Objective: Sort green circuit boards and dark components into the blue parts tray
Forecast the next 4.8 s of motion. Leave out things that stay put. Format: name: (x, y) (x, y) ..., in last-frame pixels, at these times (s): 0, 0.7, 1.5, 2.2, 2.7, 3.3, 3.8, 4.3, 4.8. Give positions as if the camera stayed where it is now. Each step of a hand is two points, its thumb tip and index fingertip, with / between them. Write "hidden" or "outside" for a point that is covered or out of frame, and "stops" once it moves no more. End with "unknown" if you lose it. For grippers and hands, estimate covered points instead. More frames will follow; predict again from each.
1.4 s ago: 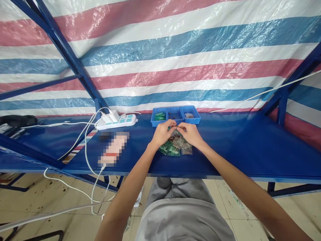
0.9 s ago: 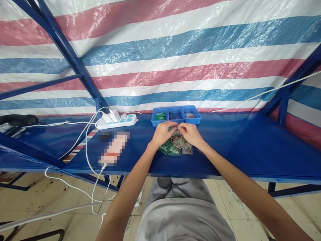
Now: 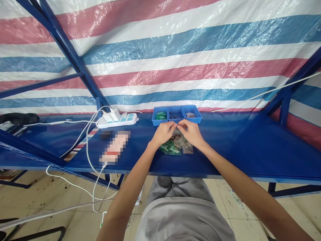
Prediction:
green circuit board in a small bag: hidden (170, 133) (168, 129) (173, 125) (173, 126) (175, 123) (174, 127) (178, 123) (176, 123)
left hand: (176, 125)/(176, 130) (166, 128)/(169, 125) (168, 131)/(167, 125) (172, 124)/(169, 126) (172, 124)/(169, 126) (171, 121)/(174, 121) (168, 127)/(171, 128) (177, 130)/(177, 121) (174, 127)/(176, 120)
right hand: (179, 126)/(178, 128) (184, 123)/(181, 124) (174, 136)/(171, 137) (178, 129)/(175, 120) (181, 128)/(175, 122) (181, 126)/(178, 126) (179, 127)/(177, 128) (181, 123)/(186, 130) (180, 124)/(179, 125)

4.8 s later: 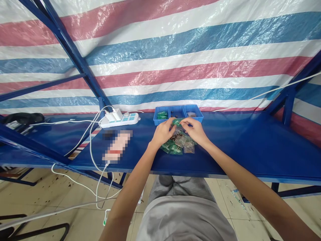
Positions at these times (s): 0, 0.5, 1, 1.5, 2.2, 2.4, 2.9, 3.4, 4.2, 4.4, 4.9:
green circuit board in a small bag: (177, 123) (179, 123) (181, 122) (179, 121) (165, 114) stops
left hand: (176, 127)/(177, 119) (175, 126)/(178, 119) (181, 131)/(180, 116) (177, 125)/(180, 122) (164, 116)/(167, 112) (173, 125)/(177, 123) (177, 130)/(175, 130) (176, 129)/(176, 129) (178, 127)/(177, 129) (178, 126)/(177, 129) (179, 128)/(179, 125)
right hand: (182, 123)/(180, 125) (184, 124)/(182, 122) (180, 126)/(181, 128) (180, 125)/(179, 126) (182, 126)/(180, 128) (185, 127)/(182, 128) (186, 130)/(183, 128) (188, 129)/(184, 128) (182, 126)/(180, 124) stops

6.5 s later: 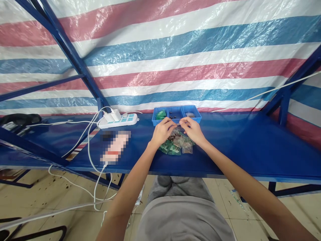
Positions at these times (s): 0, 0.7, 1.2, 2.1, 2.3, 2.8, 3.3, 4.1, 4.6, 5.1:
small clear bag of parts: (178, 124) (179, 123) (178, 124) (178, 122) (178, 121) (189, 115) stops
left hand: (176, 126)/(177, 126) (178, 129)/(177, 123) (176, 126)/(177, 123) (175, 126)/(178, 122) (174, 125)/(175, 118) (166, 125)/(169, 123) (170, 129)/(174, 128) (171, 129)/(173, 128) (177, 129)/(176, 129) (176, 128)/(177, 128)
right hand: (180, 123)/(180, 123) (180, 123)/(181, 124) (181, 127)/(178, 124) (178, 125)/(177, 126) (182, 122)/(180, 123) (190, 120)/(187, 116) (179, 132)/(176, 135) (178, 131)/(177, 134) (179, 126)/(178, 128) (178, 127)/(176, 129)

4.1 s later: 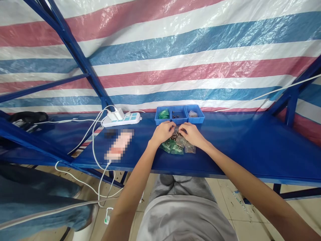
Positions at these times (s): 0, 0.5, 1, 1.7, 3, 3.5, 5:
left hand: (174, 128)/(176, 128) (180, 128)/(179, 128) (179, 127)/(180, 127) (179, 126)/(181, 125) (178, 125)/(180, 124) (180, 126)/(182, 125) (177, 126)/(180, 126)
right hand: (181, 130)/(179, 133) (182, 125)/(181, 128) (181, 126)/(179, 129) (182, 126)/(180, 129) (180, 127)/(180, 130) (181, 124)/(183, 128) (182, 124)/(182, 124)

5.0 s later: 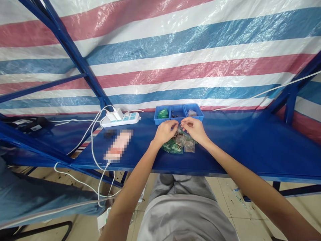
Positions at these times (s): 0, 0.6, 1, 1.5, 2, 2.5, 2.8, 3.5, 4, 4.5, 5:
small clear bag of parts: hidden (178, 128) (178, 128) (180, 126) (180, 126) (177, 125) (177, 125) (179, 123) (177, 120) (177, 123) (179, 121)
left hand: (177, 126)/(179, 125) (168, 124)/(171, 122) (171, 126)/(174, 124) (174, 126)/(176, 124) (178, 126)/(180, 125) (175, 124)/(176, 125) (175, 124)/(176, 125) (176, 124)/(178, 122) (173, 124)/(176, 118) (175, 122)/(177, 119) (177, 126)/(179, 118)

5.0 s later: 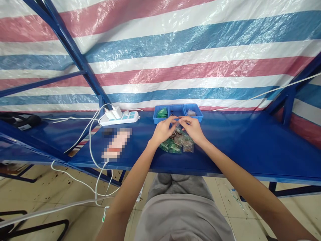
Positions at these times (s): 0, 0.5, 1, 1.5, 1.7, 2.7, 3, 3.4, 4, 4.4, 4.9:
small clear bag of parts: (178, 120) (177, 120) (176, 121) (192, 109) (191, 113) stops
left hand: (176, 125)/(178, 118) (173, 123)/(176, 120) (174, 124)/(173, 126) (172, 123)/(174, 119) (171, 123)/(173, 119) (172, 130)/(174, 127) (172, 128)/(174, 127) (171, 128)/(173, 127) (178, 130)/(178, 129) stops
right hand: (179, 120)/(178, 123) (180, 123)/(179, 121) (179, 123)/(179, 123) (193, 106)/(196, 105) (196, 113)/(196, 112) (180, 132)/(180, 135) (179, 132)/(180, 135) (180, 131)/(182, 135) (180, 126)/(180, 130) stops

